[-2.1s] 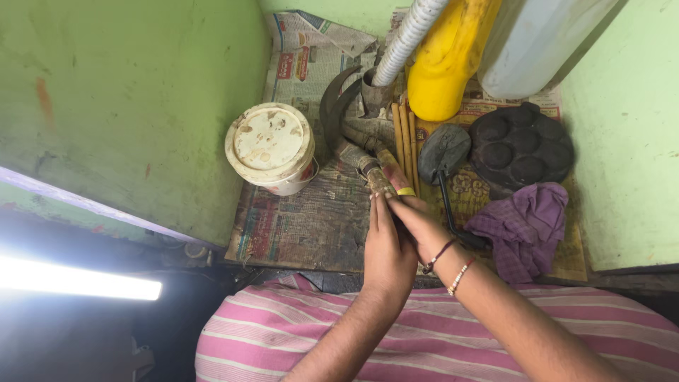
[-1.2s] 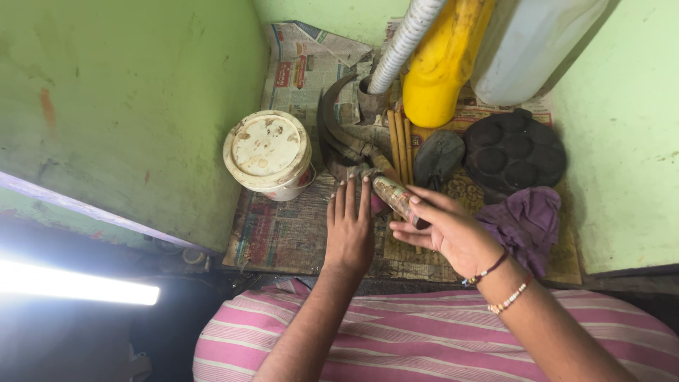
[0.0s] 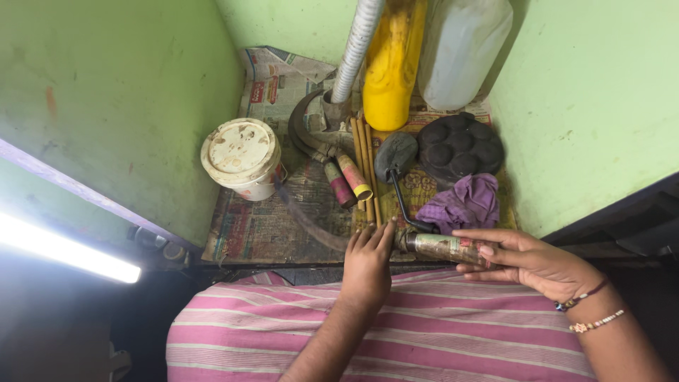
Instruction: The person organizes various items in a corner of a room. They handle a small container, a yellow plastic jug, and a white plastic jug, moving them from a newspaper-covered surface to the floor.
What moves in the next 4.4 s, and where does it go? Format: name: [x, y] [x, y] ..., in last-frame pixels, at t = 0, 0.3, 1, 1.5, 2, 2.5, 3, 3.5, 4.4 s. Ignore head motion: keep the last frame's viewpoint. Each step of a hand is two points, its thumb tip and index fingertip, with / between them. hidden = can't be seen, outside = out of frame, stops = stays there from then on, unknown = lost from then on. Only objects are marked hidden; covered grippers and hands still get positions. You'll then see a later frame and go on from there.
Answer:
sickle with worn brown-green handle: [401, 242] [402, 256] [398, 265] [397, 265] [397, 263] [397, 260] [391, 265] stops
left hand: [379, 255]/[391, 218] [381, 282]/[387, 237] [376, 287]/[386, 250] [376, 283]/[386, 250] [379, 278]/[385, 249] [377, 265]/[380, 247] [352, 241]/[352, 221] [357, 219]/[347, 188] [368, 208]/[368, 167]
right hand: [483, 249]/[457, 238] [477, 255]/[455, 247] [461, 259]/[451, 248] [454, 258]/[452, 247] [462, 248]/[458, 243] [457, 246]/[454, 243] [427, 235]/[420, 224] [411, 212]/[403, 205] [404, 224]/[395, 212]

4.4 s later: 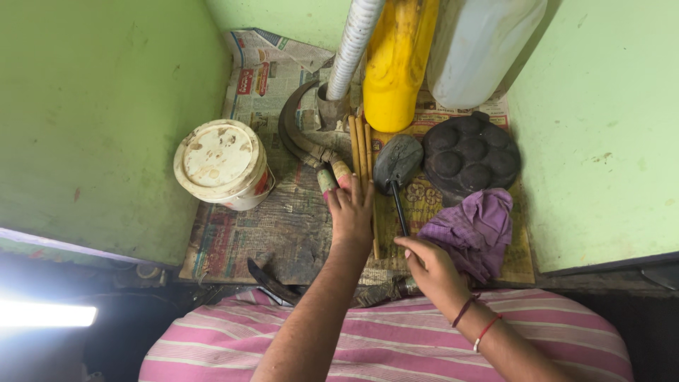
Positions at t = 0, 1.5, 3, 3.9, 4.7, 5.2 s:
sickle with pink and yellow handle: [327, 155] [312, 169] [352, 221] [413, 295] [395, 301] [395, 296]
left hand: [366, 225]/[367, 180] [337, 226]/[325, 197] [336, 234]/[338, 190] [372, 296]/[393, 264] [368, 318]/[380, 283] [380, 314]/[383, 282]
right hand: [406, 253]/[397, 238] [340, 199]/[328, 206] [410, 258]/[390, 235] [509, 317]/[474, 288] [475, 303]/[463, 265] [470, 295]/[463, 258]

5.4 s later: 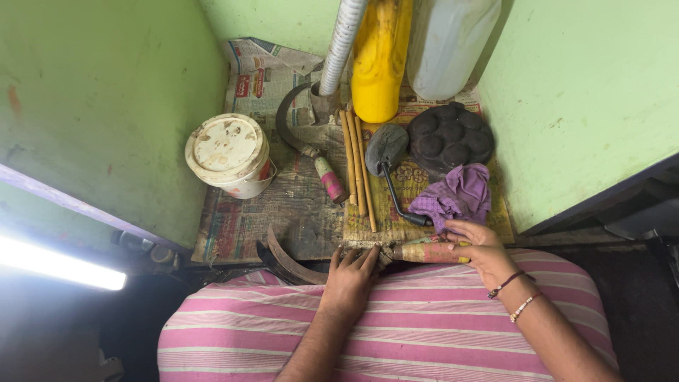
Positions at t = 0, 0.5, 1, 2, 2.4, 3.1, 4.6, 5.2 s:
sickle with pink and yellow handle: [388, 253] [388, 261] [387, 264] [392, 270] stops
left hand: [376, 275]/[376, 243] [371, 279]/[375, 247] [374, 278]/[375, 248] [350, 246]/[345, 222] [334, 222]/[328, 195] [344, 202]/[338, 174] [329, 218]/[329, 186] [336, 198]/[326, 175]
right hand: [450, 249]/[446, 223] [451, 253]/[447, 225] [456, 249]/[450, 228] [440, 228]/[433, 218] [422, 205]/[414, 200] [400, 207]/[392, 204] [387, 222]/[379, 216] [363, 209]/[357, 205]

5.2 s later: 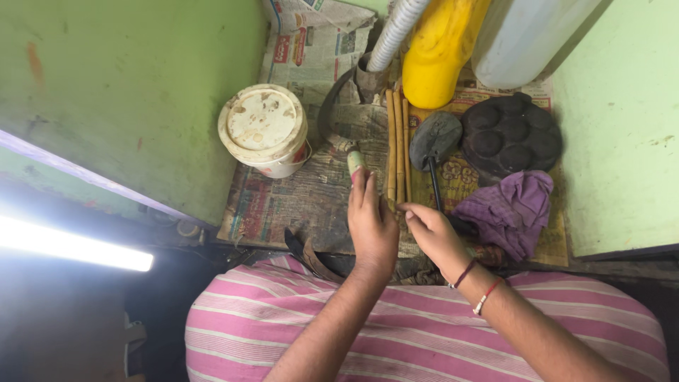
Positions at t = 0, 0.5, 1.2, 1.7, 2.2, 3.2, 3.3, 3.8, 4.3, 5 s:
sickle with magenta and green handle: [344, 144] [350, 141] [356, 140] [387, 181] [428, 239] [456, 281] [452, 282] [437, 284] [432, 284] [432, 280]
left hand: [379, 201]/[370, 174] [393, 200]/[379, 165] [379, 203]/[363, 157] [366, 231]/[394, 186] [413, 246]/[438, 207] [423, 288]/[453, 234] [421, 294]/[448, 240] [414, 302]/[433, 250] [410, 302]/[431, 259] [410, 295]/[427, 257]
right hand: [406, 213]/[398, 207] [391, 171]/[379, 173] [401, 170]/[390, 170] [432, 212]/[416, 201] [472, 267]/[454, 241] [567, 276]/[525, 261] [555, 272]/[519, 259] [524, 271]/[496, 261] [508, 266]/[486, 257] [513, 273]/[506, 259]

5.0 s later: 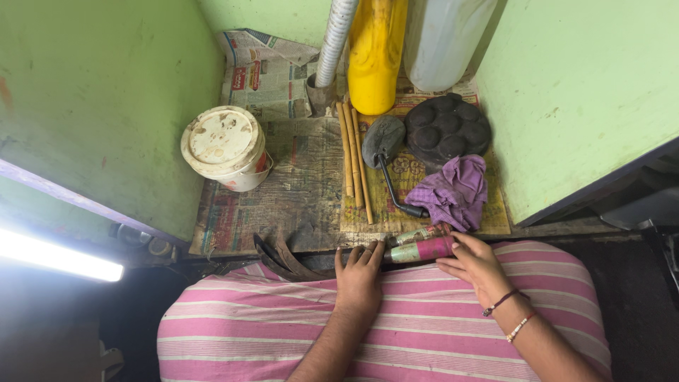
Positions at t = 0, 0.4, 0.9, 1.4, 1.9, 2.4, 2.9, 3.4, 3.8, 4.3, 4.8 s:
thin bamboo stick: [362, 166] [362, 166] [362, 166] [362, 166] [362, 166] [359, 166] [362, 169] [379, 189] [354, 192] [371, 226] [372, 241]
left hand: [369, 275]/[380, 239] [374, 269]/[378, 241] [370, 264]/[373, 244] [359, 241]/[361, 222] [364, 245]/[373, 218] [363, 245]/[369, 219] [375, 235]/[377, 214] [391, 267]/[406, 233] [355, 245]/[369, 207] [329, 240]/[343, 202] [341, 260]/[348, 237]
right hand: [455, 243]/[451, 234] [454, 251]/[454, 238] [442, 249]/[435, 240] [425, 229]/[420, 219] [415, 226]/[408, 219] [414, 226]/[408, 218] [396, 221]/[390, 215] [388, 215]/[380, 215] [418, 227]/[396, 216] [461, 220]/[434, 205] [446, 222]/[438, 214]

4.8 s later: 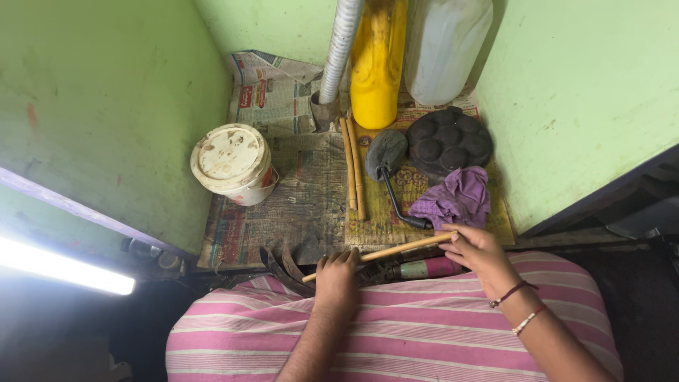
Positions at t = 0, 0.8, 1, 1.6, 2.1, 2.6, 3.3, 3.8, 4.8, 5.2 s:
thin bamboo stick: [380, 255] [380, 252] [378, 254] [373, 251] [369, 241] stops
thick bamboo stick: [356, 168] [356, 168] [356, 168] [356, 168] [356, 168] [357, 169] [364, 187] [381, 203] [372, 233] [387, 223]
left hand: [349, 274]/[355, 251] [350, 268]/[354, 247] [340, 275]/[353, 249] [349, 270]/[351, 247] [354, 253]/[353, 237] [364, 240]/[368, 221] [372, 245]/[377, 230] [410, 286]/[414, 266] [327, 227]/[332, 205] [341, 231]/[349, 207]
right hand: [452, 235]/[444, 227] [454, 240]/[447, 229] [442, 244]/[436, 234] [436, 238]/[431, 229] [432, 228]/[425, 220] [423, 229]/[417, 220] [410, 227]/[402, 219] [389, 235]/[385, 237] [443, 250]/[418, 230] [470, 214]/[458, 202]

